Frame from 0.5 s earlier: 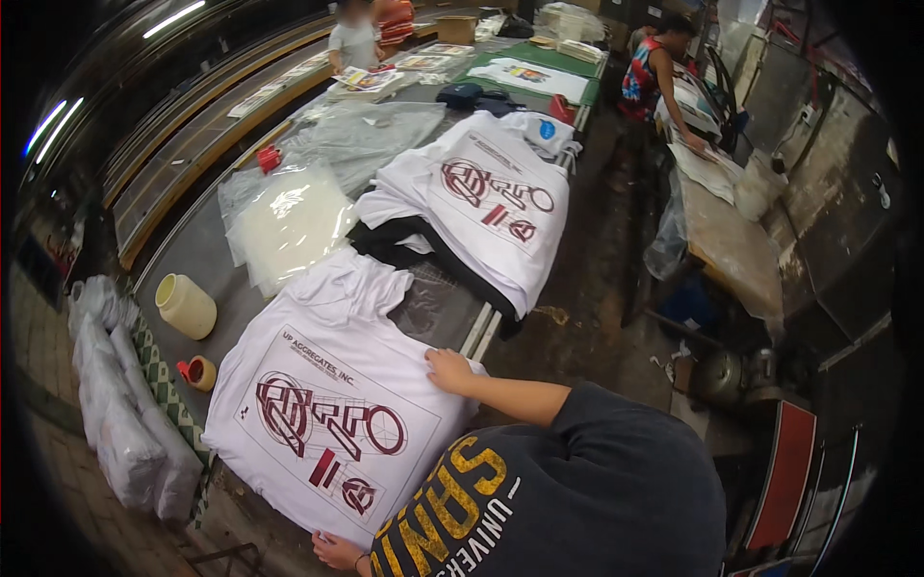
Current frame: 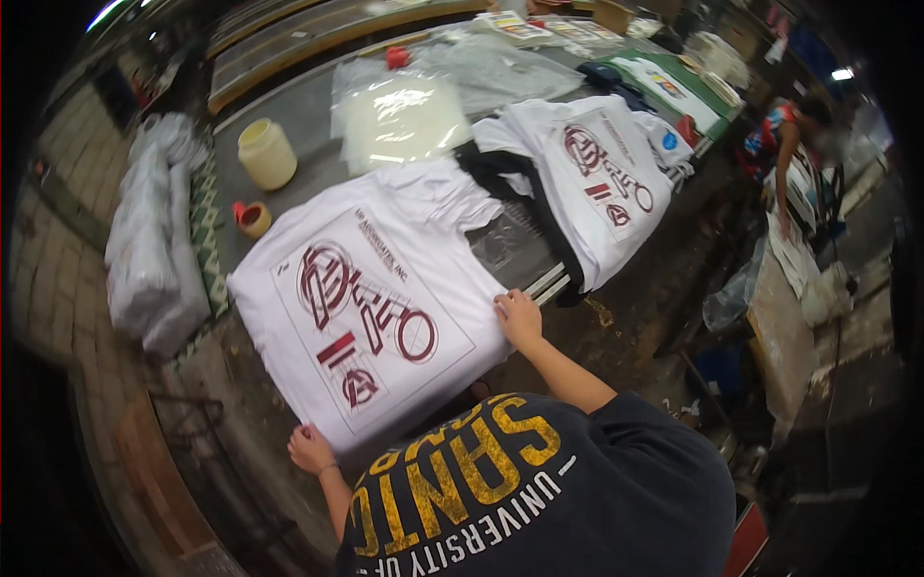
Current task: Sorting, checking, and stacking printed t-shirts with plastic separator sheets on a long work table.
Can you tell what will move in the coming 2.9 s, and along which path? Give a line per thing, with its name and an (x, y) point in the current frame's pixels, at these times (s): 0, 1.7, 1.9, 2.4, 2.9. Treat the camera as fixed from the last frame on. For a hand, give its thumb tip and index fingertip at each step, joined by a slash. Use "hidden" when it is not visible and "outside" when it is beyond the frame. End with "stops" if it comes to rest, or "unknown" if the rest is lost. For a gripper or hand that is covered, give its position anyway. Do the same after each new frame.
white t-shirt with maroon print: (368, 310) (659, 152) (635, 76) (630, 156) (601, 167)
left hand: (311, 425)/(306, 429) (545, 106)/(548, 103) (562, 29)/(562, 26) (577, 169)/(564, 163) (475, 299)/(451, 295)
right hand: (499, 310)/(500, 305) (718, 96)/(713, 94) (735, 65)/(728, 61) (700, 170)/(697, 169) (572, 229)/(572, 222)

